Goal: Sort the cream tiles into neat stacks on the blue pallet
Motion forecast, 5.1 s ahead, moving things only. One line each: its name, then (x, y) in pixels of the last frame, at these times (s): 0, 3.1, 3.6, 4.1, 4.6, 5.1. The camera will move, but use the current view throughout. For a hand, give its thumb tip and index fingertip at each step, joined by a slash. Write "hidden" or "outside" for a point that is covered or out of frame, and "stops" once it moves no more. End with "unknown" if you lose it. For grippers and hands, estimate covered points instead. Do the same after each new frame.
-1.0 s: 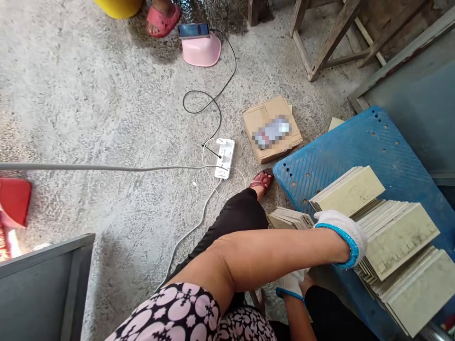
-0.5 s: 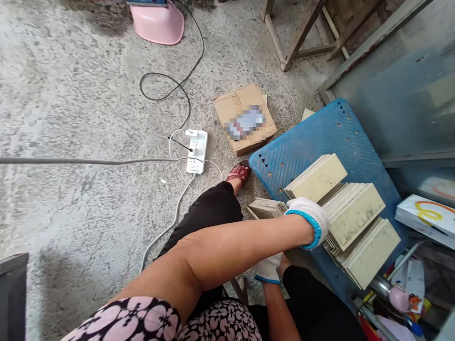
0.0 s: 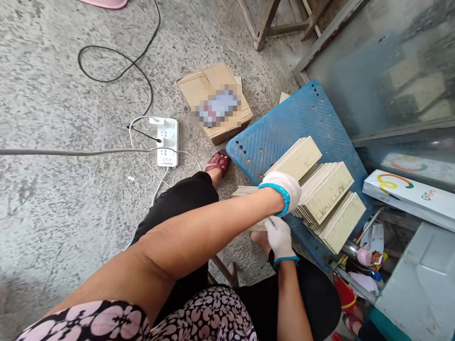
right hand: (266, 220)/(262, 223) (290, 165)/(297, 164) unknown

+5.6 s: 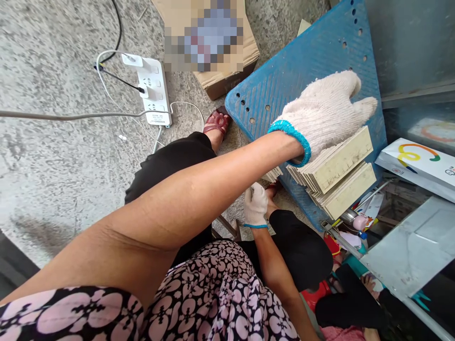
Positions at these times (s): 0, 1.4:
left hand: (369, 100)/(352, 110) (309, 189)/(321, 136)
right hand: (250, 190)/(250, 184) (357, 166)/(347, 165)

